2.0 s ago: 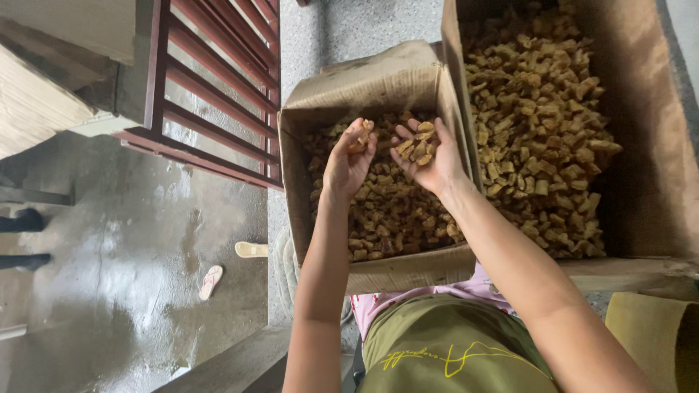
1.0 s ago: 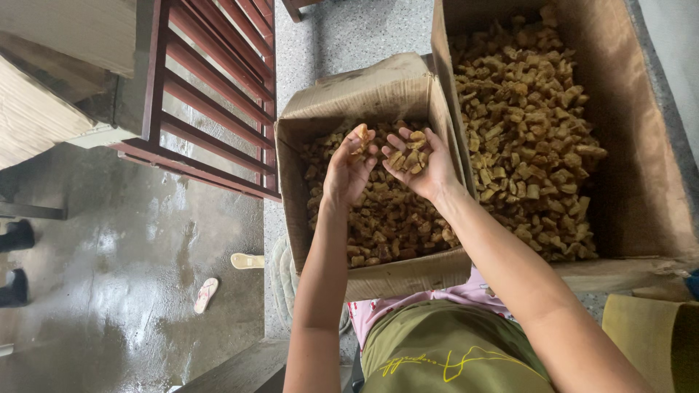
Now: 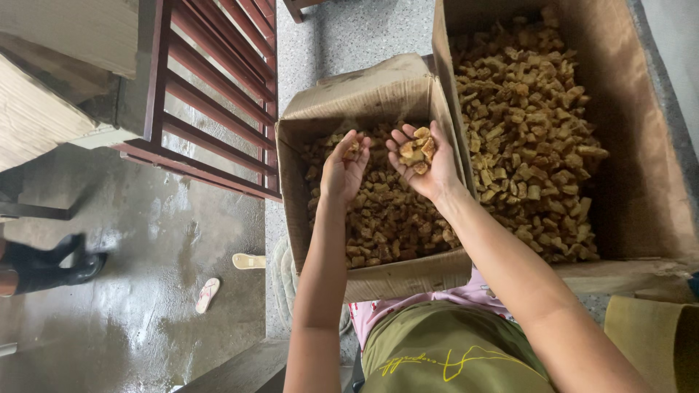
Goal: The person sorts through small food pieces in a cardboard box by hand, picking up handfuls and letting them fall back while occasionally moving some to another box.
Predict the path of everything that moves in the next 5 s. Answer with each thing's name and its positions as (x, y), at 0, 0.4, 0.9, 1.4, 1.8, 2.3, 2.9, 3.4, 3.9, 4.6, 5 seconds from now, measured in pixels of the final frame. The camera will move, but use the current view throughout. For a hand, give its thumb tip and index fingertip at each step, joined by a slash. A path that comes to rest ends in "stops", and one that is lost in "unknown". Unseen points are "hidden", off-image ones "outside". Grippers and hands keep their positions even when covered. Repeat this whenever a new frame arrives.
handful of golden food pieces: (417, 151) (416, 150) (409, 154) (413, 152) (409, 153) (405, 156) (414, 150) (414, 151) (535, 143) hidden hidden
small handful of golden food pieces: (352, 151) (336, 148) (348, 143) (350, 146) (356, 143) (371, 133) (354, 136) hidden hidden hidden hidden
left hand: (345, 140)/(354, 133) (328, 140)/(337, 137) (338, 133)/(344, 126) (336, 139)/(340, 127) (348, 137)/(353, 127) (371, 141)/(371, 128) (354, 140)/(346, 121) (398, 152)/(386, 124) (375, 140)/(369, 126) (393, 159)/(389, 145) (390, 196)/(357, 171)
right hand: (435, 126)/(406, 128) (434, 128)/(405, 125) (429, 134)/(398, 129) (428, 131)/(404, 131) (426, 131)/(403, 127) (425, 132)/(398, 129) (429, 126)/(410, 127) (434, 130)/(407, 126) (546, 110)/(522, 119) (448, 116)/(440, 127) (417, 125)/(413, 128)

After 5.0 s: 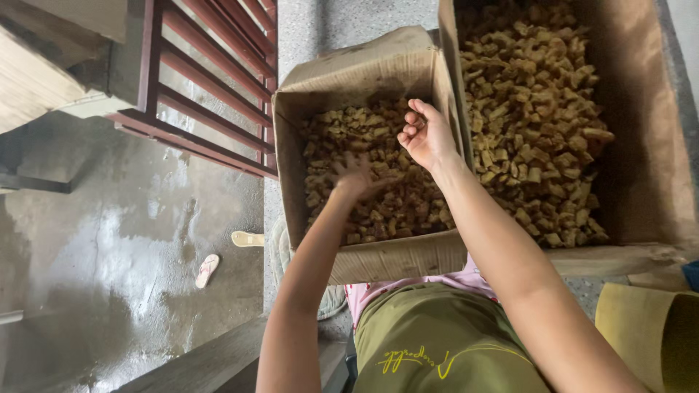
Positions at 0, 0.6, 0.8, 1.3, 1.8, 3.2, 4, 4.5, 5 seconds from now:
handful of golden food pieces: hidden (356, 151) (366, 146) (370, 125) (391, 128) (413, 125) (418, 120) (406, 131) (418, 128)
left hand: (388, 176)/(356, 151) (345, 133)/(365, 127) (367, 124)/(383, 111) (363, 111)/(375, 102) (385, 113)/(392, 104) (365, 125)/(362, 104) (331, 116)/(338, 114) (389, 126)/(381, 112) (334, 115)/(342, 108)
right hand: (417, 102)/(412, 106) (421, 102)/(413, 106) (414, 102)/(403, 108) (416, 104)/(401, 108) (411, 106)/(397, 114) (432, 107)/(407, 114) (424, 100)/(406, 107) (420, 106)/(391, 109) (431, 105)/(404, 108)

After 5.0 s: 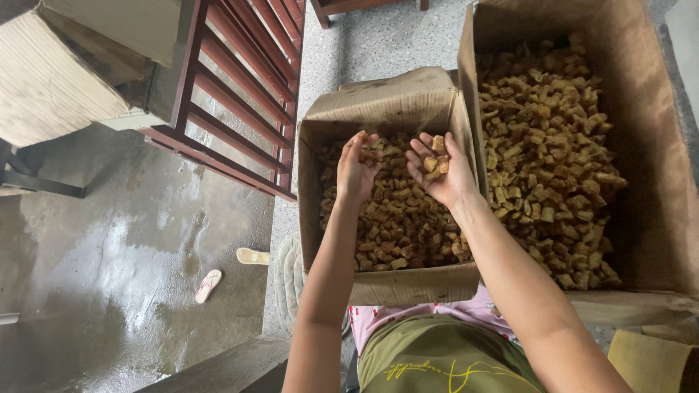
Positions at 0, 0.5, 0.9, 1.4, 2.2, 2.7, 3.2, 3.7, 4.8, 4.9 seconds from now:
handful of golden food pieces: (436, 158) (428, 160) (432, 155) (433, 158) (431, 162) (515, 103) hidden hidden hidden hidden
left hand: (355, 140)/(363, 134) (382, 137)/(384, 123) (370, 147)/(362, 127) (356, 134)/(361, 131) (362, 131)/(356, 119) (335, 136)/(331, 130) (336, 139)/(327, 130) (372, 145)/(335, 137) (377, 159)/(352, 141) (377, 171)/(359, 149)
right hand: (449, 137)/(423, 138) (444, 135)/(413, 133) (451, 134)/(426, 136) (454, 135)/(426, 130) (445, 136)/(419, 134) (551, 74)/(516, 86) (528, 58)/(518, 77) (400, 158)/(401, 147) (396, 161)/(394, 157) (396, 161)/(394, 157)

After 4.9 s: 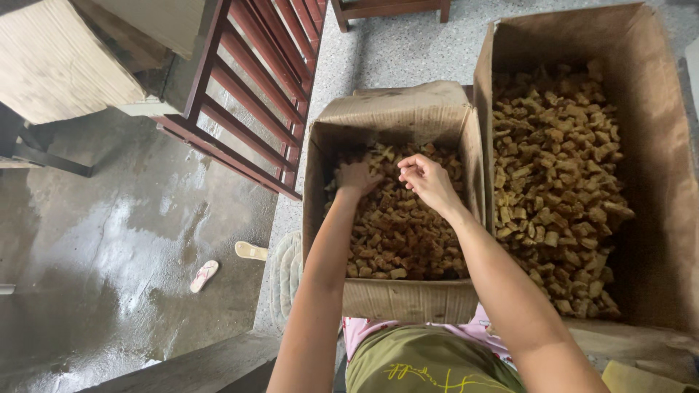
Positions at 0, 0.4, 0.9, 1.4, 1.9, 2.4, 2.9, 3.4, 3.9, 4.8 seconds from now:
left hand: (383, 178)/(367, 155) (423, 211)/(426, 190) (406, 151)/(412, 147) (374, 138)/(403, 135) (409, 159)/(412, 141) (405, 154)/(409, 159) (396, 150)/(409, 144) (390, 147)/(402, 146) (416, 172)/(414, 161) (385, 144)/(402, 149)
right hand: (404, 171)/(402, 167) (413, 165)/(409, 162) (430, 158)/(428, 149) (446, 145)/(432, 143) (424, 154)/(419, 151) (424, 159)/(420, 144) (436, 154)/(432, 147) (447, 146)/(428, 151) (432, 153)/(427, 149) (444, 154)/(426, 146)

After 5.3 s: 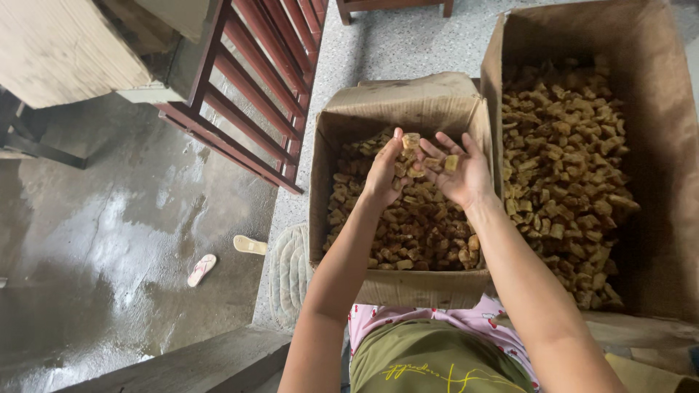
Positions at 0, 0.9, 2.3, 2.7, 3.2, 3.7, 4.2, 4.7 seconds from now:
handful of golden food pieces: (406, 158) (400, 164) (411, 171) (398, 156) (406, 155) (407, 152) (398, 156) (391, 160)
left hand: (396, 132)/(412, 135) (394, 142)/(401, 140) (417, 155)/(422, 145) (387, 136)/(403, 136) (399, 138)/(406, 130) (419, 150)/(418, 128) (429, 155)/(427, 128) (390, 144)/(389, 133)
right hand: (466, 136)/(437, 136) (440, 146)/(435, 147) (446, 140)/(433, 148) (461, 136)/(440, 143) (454, 141)/(442, 141) (472, 133)/(441, 128) (478, 127)/(433, 129) (447, 145)/(438, 129)

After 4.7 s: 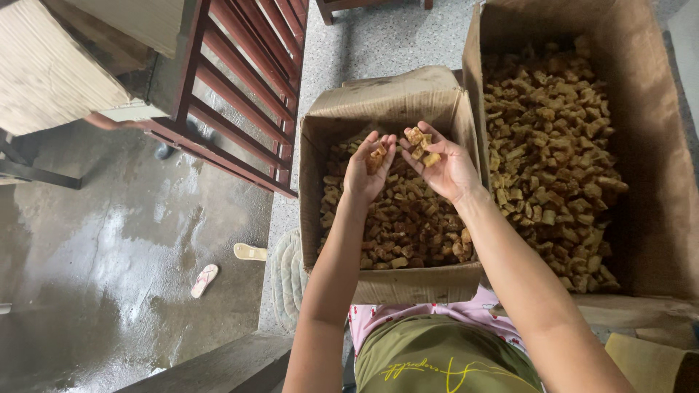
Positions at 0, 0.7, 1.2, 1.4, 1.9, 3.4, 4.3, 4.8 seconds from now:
handful of golden food pieces: (377, 158) (379, 155) (383, 155) (377, 157) (390, 166) (388, 151) (405, 153) (383, 154)
left hand: (375, 142)/(373, 131) (372, 138)/(386, 125) (379, 133)/(393, 132) (375, 136)/(380, 129) (390, 139)/(398, 132) (378, 139)/(395, 136) (418, 155)/(414, 140) (374, 135)/(387, 127)
right hand: (430, 140)/(419, 124) (451, 124)/(425, 125) (449, 126)/(423, 132) (453, 124)/(421, 130) (448, 124)/(426, 127) (434, 135)/(428, 138) (433, 131)/(412, 139) (436, 131)/(422, 131)

